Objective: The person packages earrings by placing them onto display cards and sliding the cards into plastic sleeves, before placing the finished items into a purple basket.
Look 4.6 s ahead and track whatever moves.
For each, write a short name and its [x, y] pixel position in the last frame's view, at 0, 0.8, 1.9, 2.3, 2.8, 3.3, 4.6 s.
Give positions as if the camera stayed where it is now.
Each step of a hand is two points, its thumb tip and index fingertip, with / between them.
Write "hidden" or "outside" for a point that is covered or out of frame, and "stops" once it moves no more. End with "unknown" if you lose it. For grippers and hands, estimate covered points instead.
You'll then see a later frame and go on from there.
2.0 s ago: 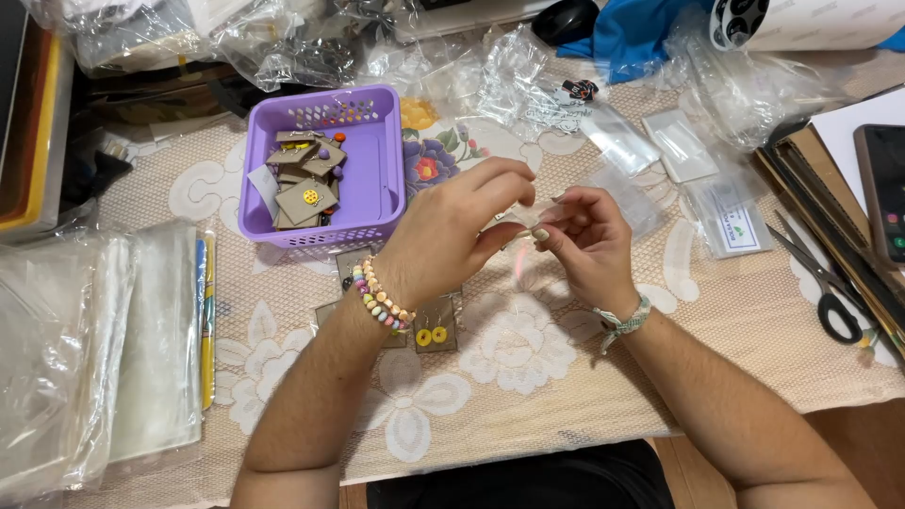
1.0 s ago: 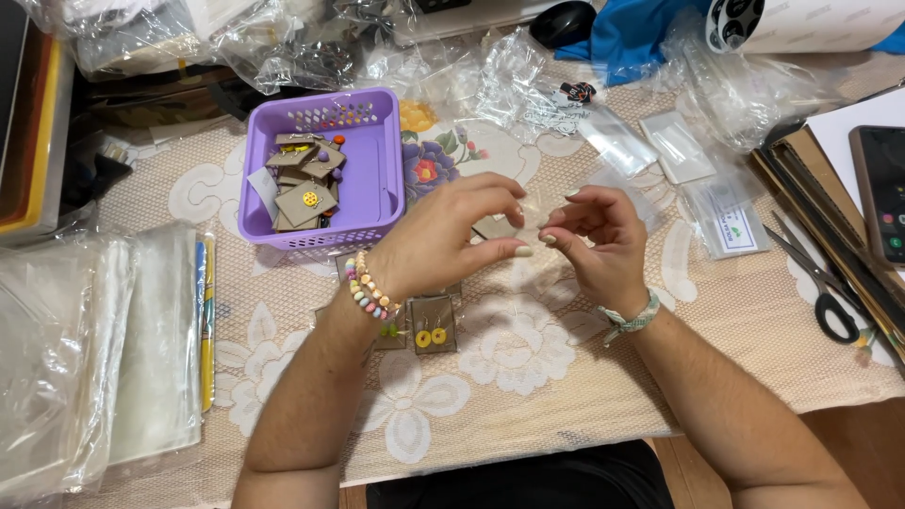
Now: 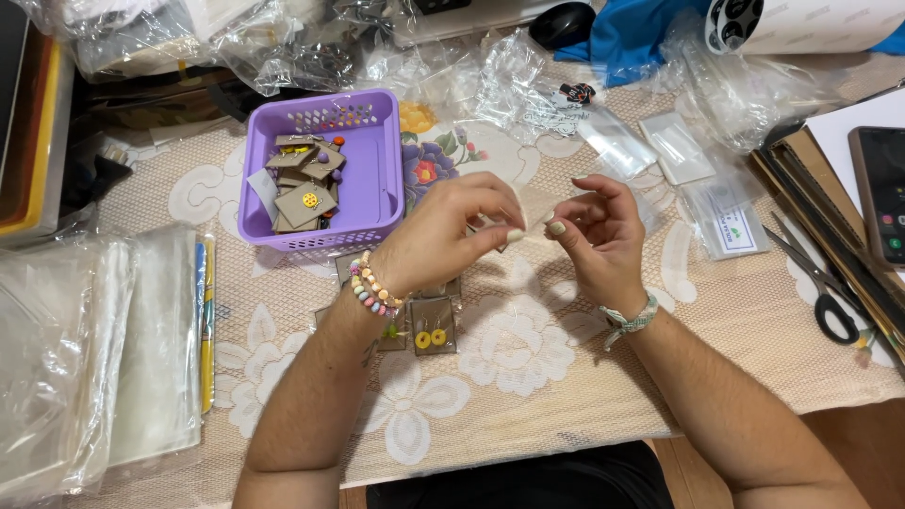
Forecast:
brown card with heart playing-card earrings: hidden [499, 220] [495, 201] [490, 139] [516, 140] [476, 130] [560, 196]
small clear plastic sleeve: [534, 223] [473, 218] [442, 189] [435, 170] [453, 182] hidden [526, 270]
left hand: [519, 231]/[526, 222] [456, 239]/[458, 238] [426, 191]/[417, 204] [418, 192]/[410, 200] [423, 158]/[435, 169] [469, 156]/[480, 155] [510, 215]/[514, 237]
right hand: [551, 219]/[577, 179] [478, 193]/[475, 187] [504, 184]/[492, 184] [520, 120]/[514, 108] [554, 95]/[574, 80] [494, 152]/[512, 96] [595, 201]/[585, 194]

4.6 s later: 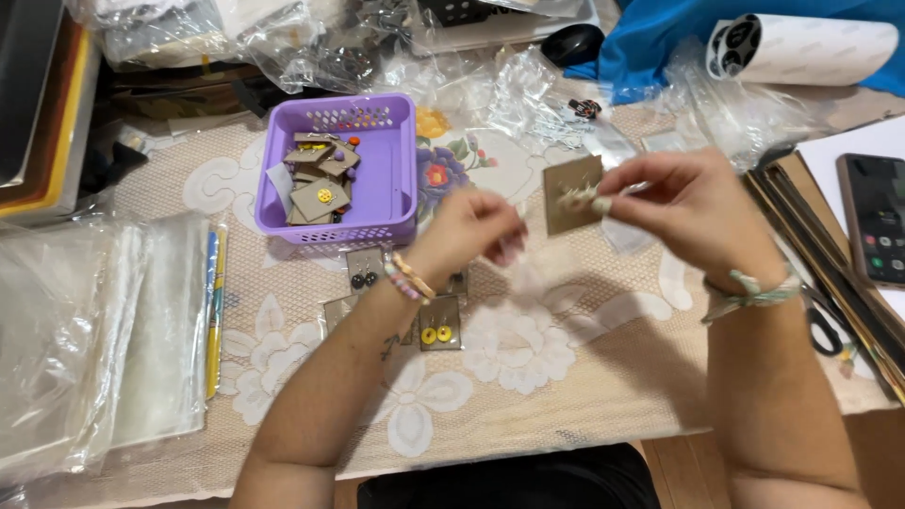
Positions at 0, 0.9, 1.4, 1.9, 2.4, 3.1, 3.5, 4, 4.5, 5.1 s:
brown card with heart playing-card earrings: [574, 195] [537, 240] [527, 254] [523, 258] [526, 268] [526, 258] [532, 256] [532, 252] [539, 230] [527, 234]
left hand: [519, 217]/[522, 237] [533, 255]/[540, 238] [521, 269]/[527, 256] [508, 254]/[517, 232] [514, 266]/[522, 245] [509, 255]/[516, 237] [526, 270]/[528, 247] [528, 280]/[522, 221] [537, 272]/[515, 204] [500, 237]/[508, 230]
right hand: [603, 205]/[593, 198] [547, 242]/[547, 235] [542, 253]/[539, 245] [533, 262]/[530, 245] [534, 256]/[531, 253] [541, 249]/[536, 247] [556, 254]/[549, 254] [546, 243]/[541, 206] [555, 230]/[553, 217] [547, 242]/[545, 225]

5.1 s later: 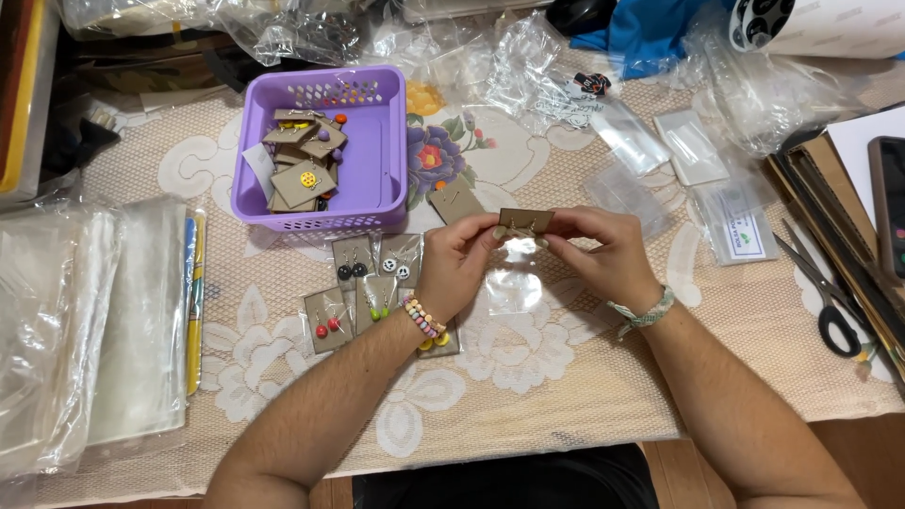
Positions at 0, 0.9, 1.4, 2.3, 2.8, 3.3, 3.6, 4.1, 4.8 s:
brown card with heart playing-card earrings: [523, 226] [569, 258] [600, 262] [547, 237] [535, 236] [525, 225] [530, 224] [538, 217] [538, 220]
left hand: [494, 229]/[502, 222] [538, 278]/[539, 260] [551, 298]/[537, 299] [519, 244]/[516, 216] [504, 242]/[515, 231] [499, 242]/[507, 225] [501, 246]/[509, 221] [513, 246]/[508, 216] [525, 255]/[516, 226]
right hand: [544, 234]/[543, 217] [563, 198]/[556, 193] [641, 245]/[610, 247] [559, 226]/[555, 225] [568, 222]/[570, 200] [555, 221]/[571, 207] [554, 220]/[551, 202] [555, 217]/[559, 213] [553, 226]/[558, 217]

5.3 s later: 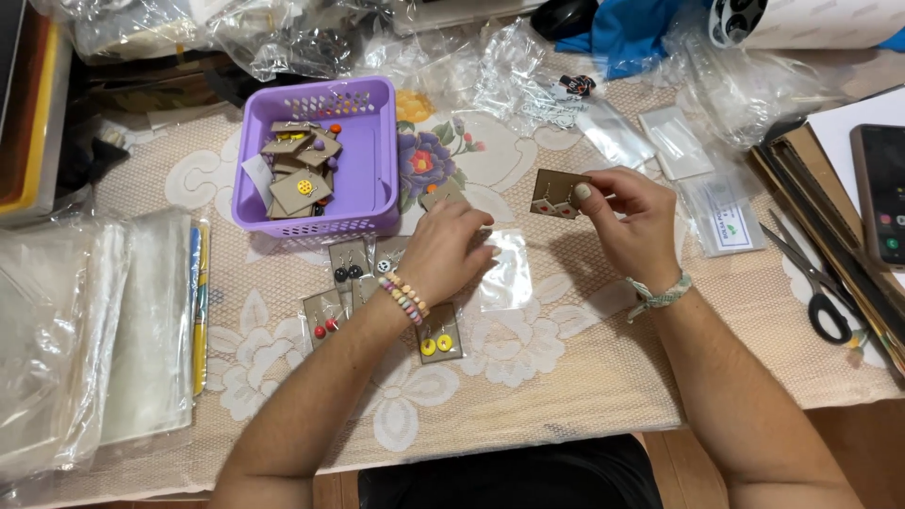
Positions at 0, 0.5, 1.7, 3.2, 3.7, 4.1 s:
brown card with heart playing-card earrings: [557, 194] [549, 212] [527, 237] [574, 194] stops
small clear plastic sleeve: [503, 271] [501, 263] [509, 240] [543, 231] stops
left hand: [489, 253]/[491, 229] [493, 250]/[490, 228] [511, 177]/[522, 176] [538, 215]/[538, 211] [534, 218]/[535, 207] [536, 217]/[549, 205]
right hand: [579, 181]/[575, 178] [564, 196]/[568, 186] [542, 223]/[543, 215] [603, 188]/[615, 181] [594, 188]/[607, 179] [590, 182]/[603, 170]

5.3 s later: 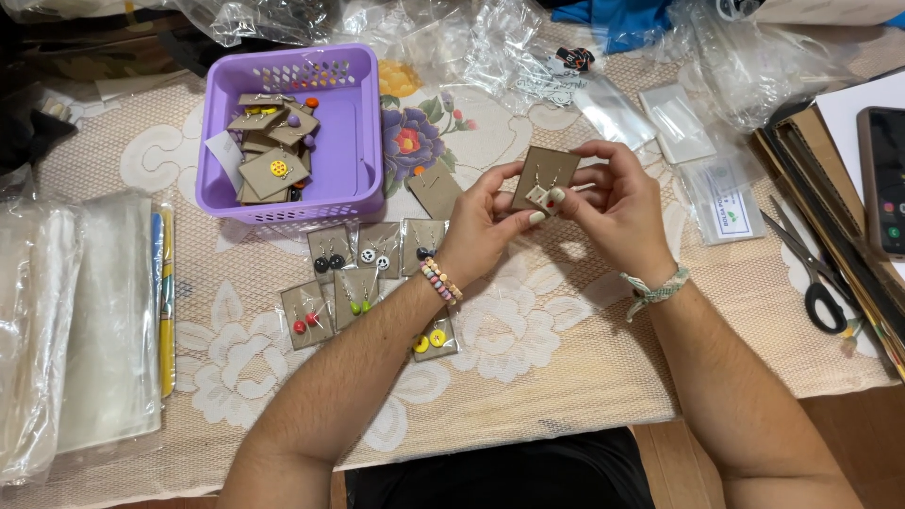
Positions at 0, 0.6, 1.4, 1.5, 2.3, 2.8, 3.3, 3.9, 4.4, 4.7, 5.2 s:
brown card with heart playing-card earrings: [544, 181] [546, 178] [545, 191] [542, 190] [545, 185] [539, 188] [546, 208] [540, 202] [535, 212] [527, 211] [517, 237]
small clear plastic sleeve: [534, 223] [532, 223] [528, 232] [527, 231] [529, 214] [531, 201] [537, 229] [536, 211] [533, 215] [527, 213] [519, 234]
left hand: [543, 216]/[533, 164] [531, 205]/[529, 183] [531, 202]/[526, 199] [528, 201]/[523, 198] [543, 207]/[526, 170] [536, 222]/[518, 151] [538, 227]/[557, 174] [520, 185]/[533, 168] [539, 208]/[532, 163] [535, 201]/[526, 160] [531, 202]/[522, 155]
right hand: [554, 191]/[575, 152] [555, 193]/[569, 148] [553, 191]/[557, 161] [550, 196]/[556, 165] [547, 194]/[564, 158] [549, 187]/[570, 157] [554, 200]/[551, 172] [556, 187]/[561, 177] [558, 181]/[554, 173] [548, 198]/[542, 174] [544, 243]/[537, 201]

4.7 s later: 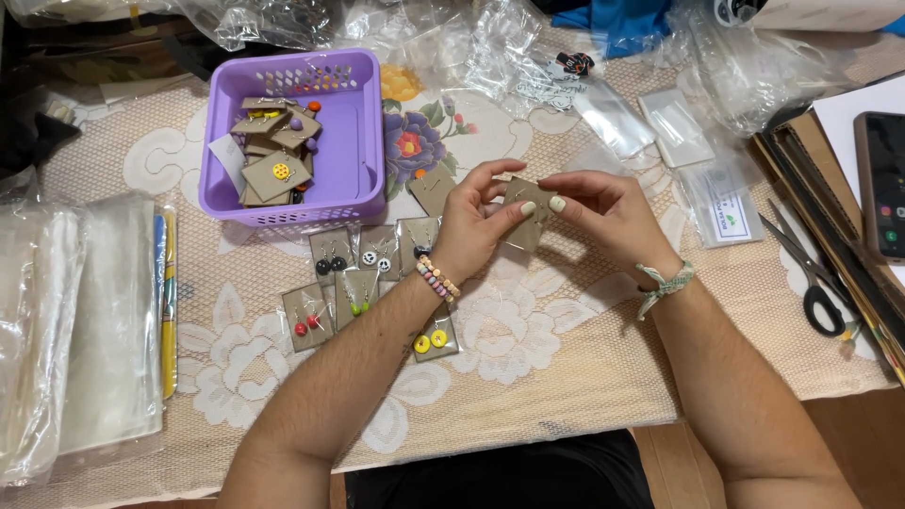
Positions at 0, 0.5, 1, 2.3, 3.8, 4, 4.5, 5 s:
brown card with heart playing-card earrings: [526, 215] [517, 241] [510, 249] [556, 191] [530, 198] [528, 204] [517, 193] [505, 192]
small clear plastic sleeve: [526, 216] [518, 238] [513, 246] [556, 191] [530, 201] [528, 206] [517, 195] [505, 193]
left hand: [535, 204]/[526, 164] [530, 206]/[522, 159] [530, 207]/[532, 162] [531, 212]/[537, 185] [529, 206]/[527, 180] [524, 217]/[530, 189] [507, 173]/[513, 168] [494, 165]/[497, 159]
right hand: [547, 202]/[541, 178] [544, 247]/[536, 204] [531, 235]/[534, 228] [579, 173]/[584, 169] [547, 201]/[550, 188] [551, 197]/[549, 189] [548, 200]/[562, 176] [527, 225]/[542, 218]

